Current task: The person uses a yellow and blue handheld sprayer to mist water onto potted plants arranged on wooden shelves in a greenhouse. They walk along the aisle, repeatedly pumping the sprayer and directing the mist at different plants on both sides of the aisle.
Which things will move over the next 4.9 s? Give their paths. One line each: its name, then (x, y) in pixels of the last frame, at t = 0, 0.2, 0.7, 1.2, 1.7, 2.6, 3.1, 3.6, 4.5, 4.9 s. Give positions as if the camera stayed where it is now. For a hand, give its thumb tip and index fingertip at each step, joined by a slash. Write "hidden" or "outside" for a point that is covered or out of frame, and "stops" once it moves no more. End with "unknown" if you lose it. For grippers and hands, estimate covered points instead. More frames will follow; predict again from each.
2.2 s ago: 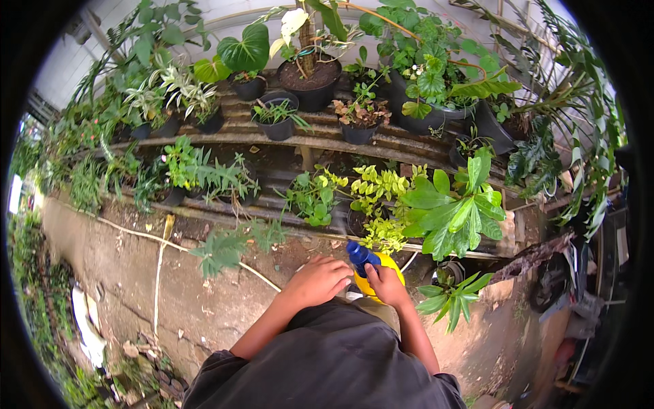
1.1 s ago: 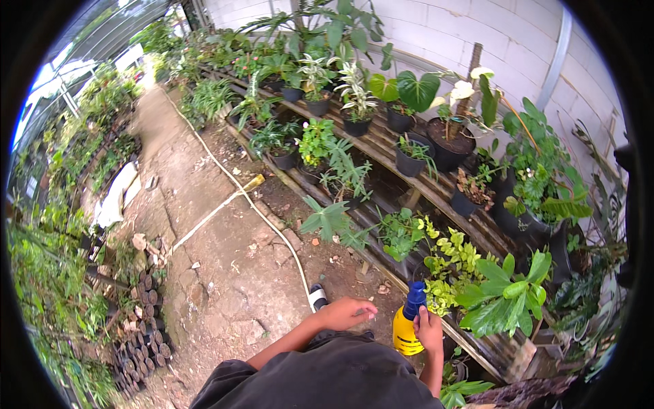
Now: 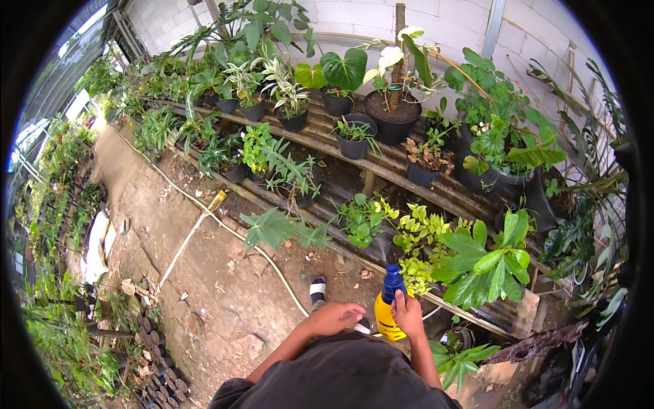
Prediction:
yellow and blue pump sprayer: (391, 307) (381, 280) (357, 214) (333, 186) (333, 182) (380, 170) (381, 175) (363, 167) (372, 175) (361, 167)
left hand: (360, 318)/(364, 312) (349, 293)/(354, 287) (327, 253)/(334, 249) (301, 225)/(308, 224) (307, 214)/(315, 213) (344, 223)/(349, 222) (341, 227)/(345, 225) (338, 231)/(343, 229) (340, 243)/(347, 240) (334, 241)/(341, 238)
right hand: (398, 290)/(395, 308) (395, 266)/(389, 286) (380, 187)/(370, 209) (361, 166)/(347, 183) (350, 161)/(340, 179) (394, 153)/(383, 168) (394, 159)/(383, 174) (371, 158)/(363, 174) (382, 168)/(372, 186) (369, 164)/(362, 183)

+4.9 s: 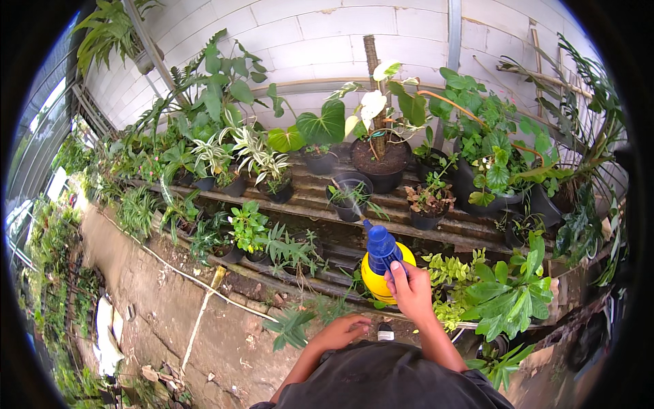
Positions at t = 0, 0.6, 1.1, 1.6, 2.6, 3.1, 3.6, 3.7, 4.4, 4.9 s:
yellow and blue pump sprayer: (385, 266) (362, 270) (351, 285) (362, 258) (376, 293) (406, 289) (425, 308) (429, 310) (428, 303) (438, 290)
left hand: (367, 329)/(371, 321) (355, 329)/(358, 320) (354, 327)/(356, 319) (358, 328)/(361, 320) (362, 334)/(364, 326) (377, 339)/(380, 330) (388, 341)/(392, 333) (390, 340)/(393, 332) (394, 334)/(396, 327) (394, 332)/(396, 325)
right hand: (394, 263)/(389, 281) (368, 264)/(369, 281) (355, 276)/(359, 292) (381, 256)/(373, 275) (396, 278)/(386, 295) (423, 280)/(411, 293) (440, 290)/(430, 303) (439, 292)/(430, 306) (443, 284)/(432, 299) (459, 275)/(446, 288)

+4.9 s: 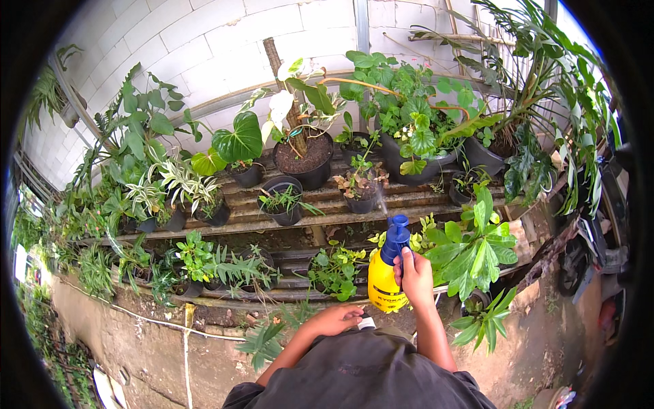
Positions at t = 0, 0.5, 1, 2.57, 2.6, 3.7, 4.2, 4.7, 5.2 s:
yellow and blue pump sprayer: (388, 269) (398, 259) (401, 256) (456, 291) (458, 295) (511, 372) (547, 343) (522, 348) (481, 368)
left hand: (361, 320)/(362, 313) (361, 320)/(362, 313) (362, 319)/(362, 312) (379, 355)/(378, 344) (378, 359)/(378, 348) (405, 399)/(405, 389) (444, 383)/(442, 374) (424, 388)/(420, 378) (409, 392)/(406, 381)
right hand: (405, 249)/(396, 264) (414, 236)/(405, 253) (418, 232)/(410, 249) (485, 276)/(467, 289) (488, 283)/(470, 295) (545, 366)/(528, 374) (568, 341)/(553, 352) (557, 332)/(542, 345) (511, 354)/(495, 363)

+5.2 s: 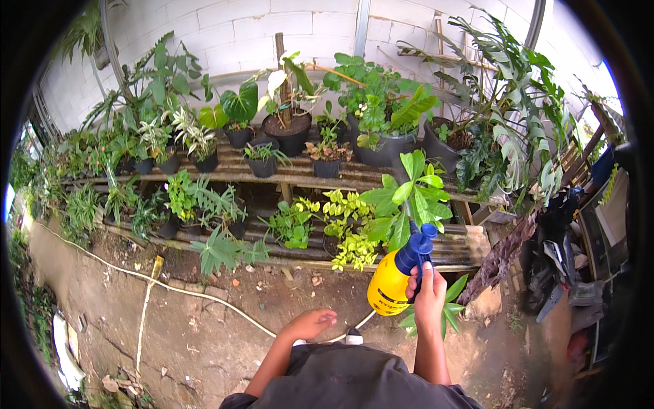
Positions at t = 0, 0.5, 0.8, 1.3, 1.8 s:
yellow and blue pump sprayer: (396, 274) (367, 327) (341, 320) (320, 316) (315, 320)
left hand: (335, 322)/(335, 315) (307, 328)/(308, 322) (298, 333)/(299, 328) (285, 329)/(287, 323) (276, 331)/(278, 324)
right hand: (428, 264)/(413, 275) (367, 309)/(369, 321) (356, 308)/(354, 320) (331, 294)/(330, 308) (323, 296)/(323, 310)

